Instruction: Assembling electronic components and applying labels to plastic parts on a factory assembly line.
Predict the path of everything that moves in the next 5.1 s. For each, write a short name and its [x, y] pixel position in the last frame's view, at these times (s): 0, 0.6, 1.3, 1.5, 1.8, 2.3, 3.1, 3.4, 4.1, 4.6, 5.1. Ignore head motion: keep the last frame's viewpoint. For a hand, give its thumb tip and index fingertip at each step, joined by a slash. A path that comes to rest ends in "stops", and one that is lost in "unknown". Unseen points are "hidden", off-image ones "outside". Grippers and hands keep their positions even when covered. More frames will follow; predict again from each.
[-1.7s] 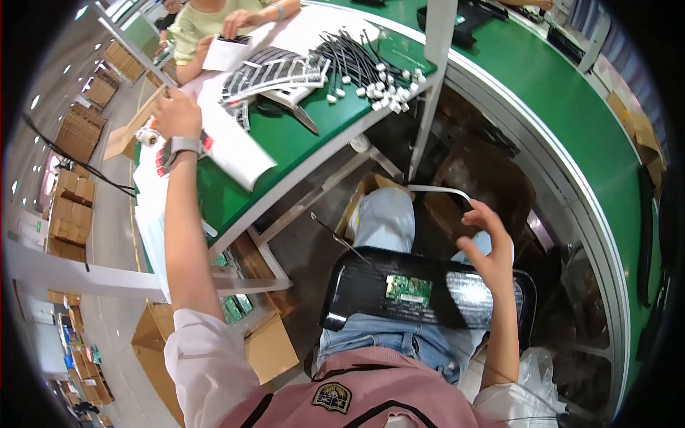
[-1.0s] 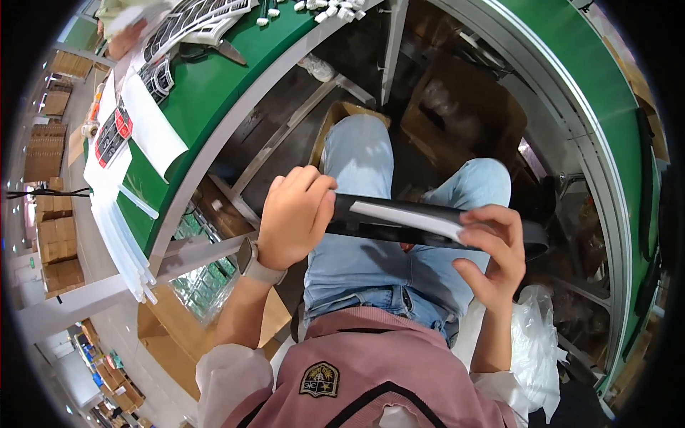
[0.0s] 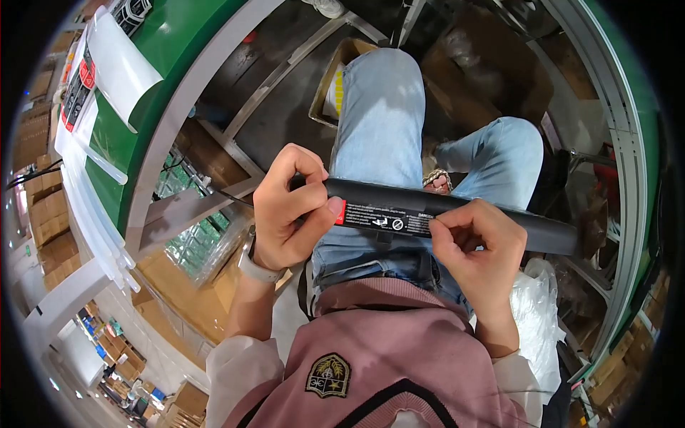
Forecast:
black plastic housing with circuit board: [428, 214] [428, 215] [441, 213] [440, 203] [475, 201] hidden hidden hidden hidden hidden hidden
black plastic housing with circuit board: hidden hidden hidden hidden hidden hidden hidden [655, 160] [426, 186] [425, 198] [470, 205]
black and red warning label: [383, 218] [377, 218] [346, 209] [376, 202] [418, 169] hidden hidden hidden hidden hidden hidden
left hand: [336, 206]/[315, 209] [335, 210]/[293, 212] [334, 201]/[295, 208] [323, 185]/[290, 192] [317, 188]/[303, 163] [400, 182]/[397, 181] [496, 127]/[495, 120] [614, 158]/[612, 142] [326, 154]/[325, 144] [305, 94]/[314, 91] [479, 32]/[480, 74]
right hand: [437, 224]/[446, 227] [435, 224]/[445, 227] [406, 236]/[409, 200] [471, 226]/[457, 190] [563, 236]/[571, 219] unknown

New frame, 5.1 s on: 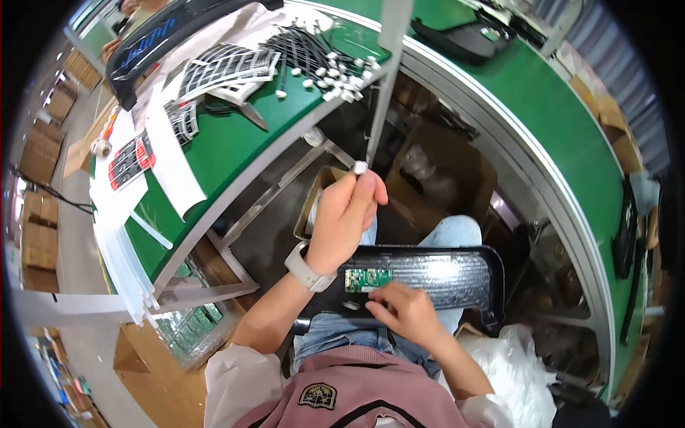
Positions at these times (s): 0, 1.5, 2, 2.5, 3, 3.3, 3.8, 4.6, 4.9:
black plastic housing with circuit board: [401, 284] [389, 283] [390, 287] [378, 284] [399, 286] stops
black and red warning label: hidden hidden hidden [142, 138] [336, 217] [391, 229] hidden hidden hidden
white label backing sheet: [173, 160] [173, 160] [173, 160] [174, 169] [335, 226] [378, 251] [395, 244] [407, 252] [422, 235]
black cable with white connectors: [360, 171] [258, 268] [276, 224] [277, 262] stops
left hand: [366, 178]/[377, 199] [333, 278]/[338, 271] [355, 276]/[357, 264] [163, 147]/[149, 147] [316, 258]/[309, 219] [381, 235]/[393, 214] [393, 250]/[390, 245] [406, 259]/[400, 255] [405, 260]/[402, 257]
right hand: [374, 301]/[380, 297] [380, 277]/[385, 260] [384, 278]/[388, 264] [380, 267]/[378, 255] [373, 195]/[379, 172] [395, 227]/[397, 218] [404, 250]/[415, 239] [411, 259]/[421, 252] [417, 257]/[421, 243]

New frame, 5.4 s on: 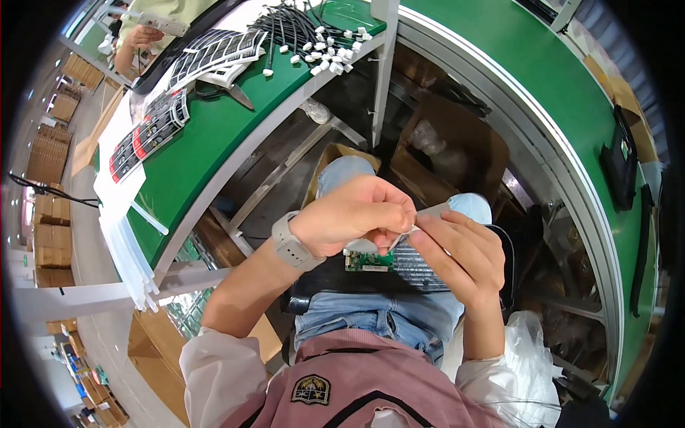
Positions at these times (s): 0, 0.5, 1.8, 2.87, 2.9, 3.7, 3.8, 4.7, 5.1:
black plastic housing with circuit board: [398, 267] [398, 267] [391, 243] [385, 269] [385, 270] [386, 271] [383, 268] [371, 178] [460, 51]
black plastic housing with circuit board: [621, 158] [621, 158] [621, 158] [621, 158] [621, 158] [621, 158] [621, 158] [592, 98] [639, 161]
black and red warning label: hidden [341, 252] [401, 261] [340, 271] [340, 272] [337, 272] [336, 270] hidden hidden
white label backing sheet: [401, 233] [341, 268] [138, 216] stops
left hand: [407, 221]/[402, 235] [339, 175]/[345, 173] [308, 223]/[321, 222] [304, 262]/[293, 266] [305, 263]/[294, 266] [302, 263]/[277, 268] [301, 260]/[277, 266] [240, 237]/[240, 240] [408, 39]/[415, 45]
right hand: [419, 251]/[420, 228] [398, 232]/[402, 225] [445, 272]/[452, 258] [379, 272]/[387, 272] [379, 272]/[387, 273] [397, 268]/[413, 264] [379, 276]/[386, 252] [591, 127]/[585, 126] [613, 230]/[612, 222]

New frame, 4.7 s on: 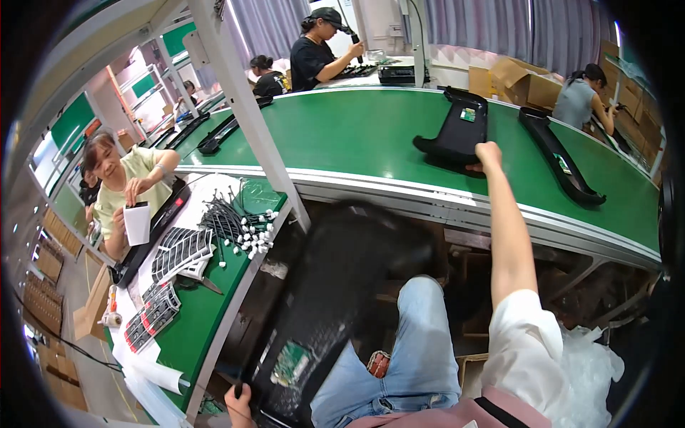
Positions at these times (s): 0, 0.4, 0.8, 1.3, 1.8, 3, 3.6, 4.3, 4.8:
black plastic housing with circuit board: [326, 310] [349, 175] [364, 126] stops
black plastic housing with circuit board: [458, 128] [521, 133] [518, 162] [372, 348] [374, 356] stops
sheet of warning labels: [151, 319] [151, 319] [151, 319] [151, 319] [151, 319] [181, 285] [226, 281] [241, 311] [271, 340]
left hand: [246, 382]/[247, 385] [303, 196]/[311, 197] [321, 134]/[336, 133] [271, 364]/[288, 364] [161, 340]/[158, 337] [175, 310]/[150, 303] [187, 309]/[204, 300] [281, 353]/[280, 341] [281, 325]/[283, 321]
right hand: [479, 147]/[476, 150] [547, 203]/[542, 198] [568, 248]/[567, 226] [456, 291]/[442, 285] [212, 307]/[204, 302] [195, 256]/[200, 247] [287, 256]/[285, 247] [294, 288]/[290, 282] [307, 341]/[296, 330]

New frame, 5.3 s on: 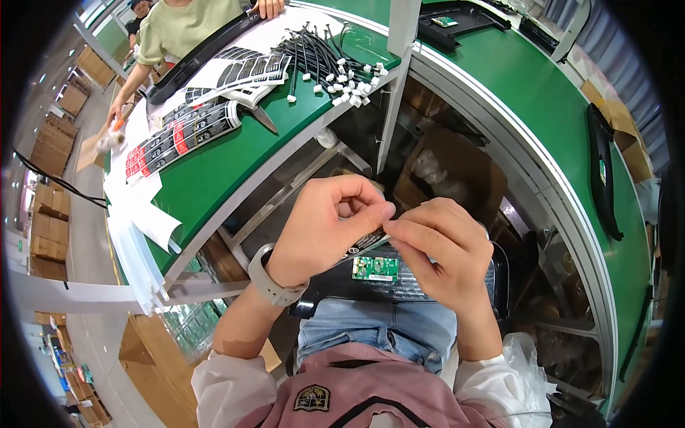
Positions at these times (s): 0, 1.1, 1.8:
black plastic housing with circuit board: [394, 278] [392, 263] [401, 277]
black and red warning label: hidden [455, 223] [365, 270]
sheet of warning labels: [366, 240] [205, 146] [205, 146]
left hand: [387, 211]/[383, 215] [351, 227]/[344, 209] [309, 257]/[333, 252]
right hand: [395, 239]/[396, 223] [474, 260]/[478, 245] [416, 286]/[420, 274]

